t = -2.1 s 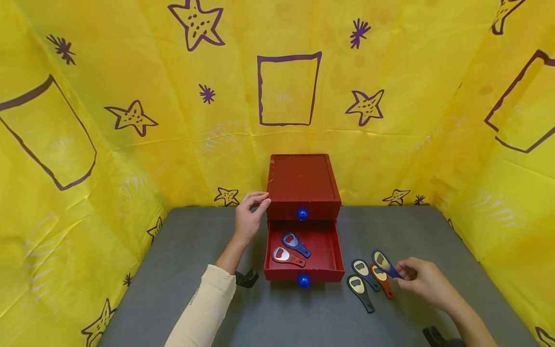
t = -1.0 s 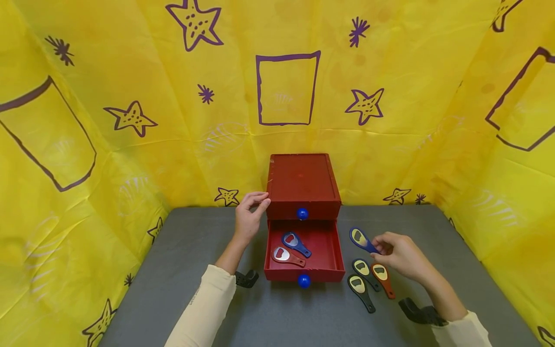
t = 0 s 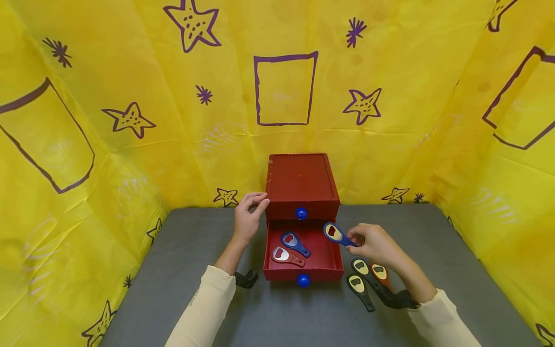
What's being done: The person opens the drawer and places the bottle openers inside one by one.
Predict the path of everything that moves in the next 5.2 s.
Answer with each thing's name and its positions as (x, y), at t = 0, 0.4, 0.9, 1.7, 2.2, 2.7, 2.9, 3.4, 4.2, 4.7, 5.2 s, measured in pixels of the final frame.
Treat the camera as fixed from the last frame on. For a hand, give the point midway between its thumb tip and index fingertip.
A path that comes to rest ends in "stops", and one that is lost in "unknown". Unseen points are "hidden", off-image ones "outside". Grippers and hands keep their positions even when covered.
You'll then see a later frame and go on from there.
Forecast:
blue bottle opener: (338, 235) (324, 236) (314, 234) (307, 233) (310, 237) (311, 237) stops
right hand: (346, 248) (334, 247) (324, 246) (315, 244) (314, 246) (312, 244) (312, 243) (316, 246) (314, 277) (304, 289) (299, 288)

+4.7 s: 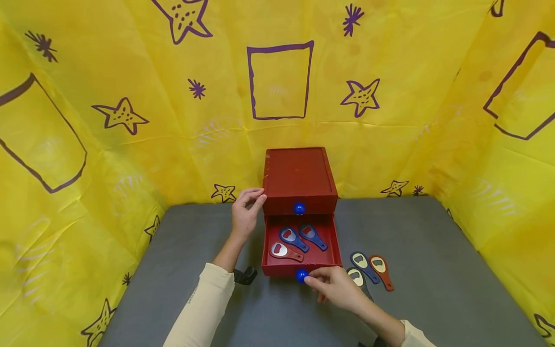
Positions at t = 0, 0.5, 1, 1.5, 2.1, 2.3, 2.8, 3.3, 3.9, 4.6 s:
red drawer with blue knob: (301, 249) (301, 249) (301, 243) (300, 232) (299, 222) stops
red drawer with blue knob: hidden hidden hidden hidden (297, 236) (297, 236) (297, 236) (299, 237) (297, 239) (299, 254)
right hand: (302, 285) (297, 284) (297, 273) (296, 251) (294, 231) (294, 232) (296, 238) (296, 245) (293, 249) (294, 280)

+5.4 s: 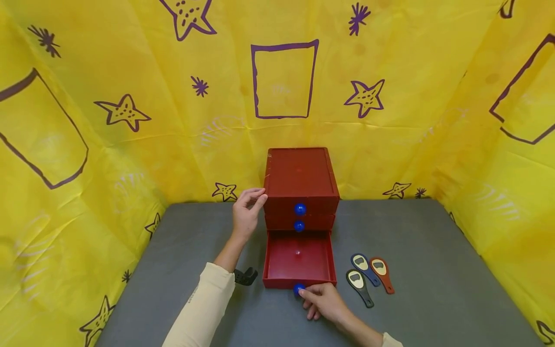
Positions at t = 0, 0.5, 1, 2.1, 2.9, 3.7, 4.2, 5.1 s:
red bottle opener: (382, 273) (382, 273) hidden (380, 268) (386, 264) (358, 254) (333, 249) (290, 252)
right hand: (295, 299) (322, 310) (357, 275) (388, 285) (393, 282) (366, 272) (342, 266) (297, 264)

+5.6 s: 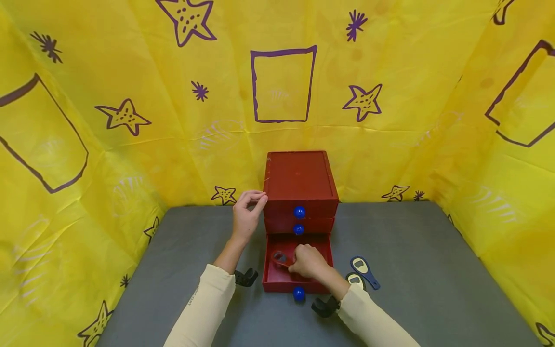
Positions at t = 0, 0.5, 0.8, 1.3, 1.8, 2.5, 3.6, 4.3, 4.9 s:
right hand: (290, 273) (284, 278) (288, 273) (299, 266) (327, 260) (366, 276) (371, 287) (373, 288) (376, 284)

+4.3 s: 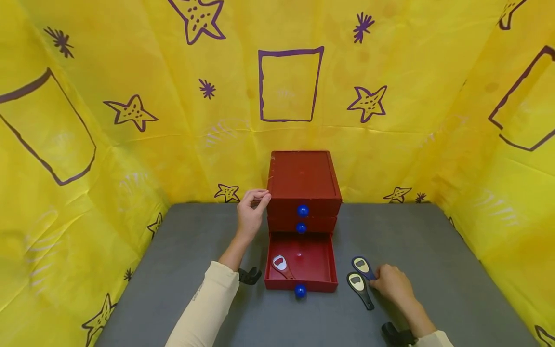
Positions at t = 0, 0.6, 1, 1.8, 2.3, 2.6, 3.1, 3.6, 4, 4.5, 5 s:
blue bottle opener: (363, 268) (366, 262) (362, 257) (330, 244) (310, 252) (302, 256) (299, 257) stops
right hand: (374, 287) (377, 283) (371, 277) (341, 259) (321, 265) (311, 270) (308, 271) (300, 270) (310, 263) (335, 271) (359, 288)

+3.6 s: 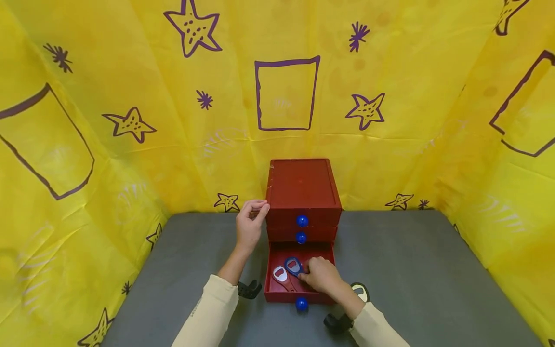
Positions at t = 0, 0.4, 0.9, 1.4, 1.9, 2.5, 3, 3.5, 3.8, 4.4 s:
black bottle opener: (361, 292) (361, 292) (361, 292) (361, 292) (361, 297) (358, 297) (357, 296) (358, 289) (358, 282) (345, 267)
right hand: (301, 281) (311, 274) (336, 281) (361, 300) (369, 318) (369, 318) (370, 318) (370, 310) (370, 302) (355, 285)

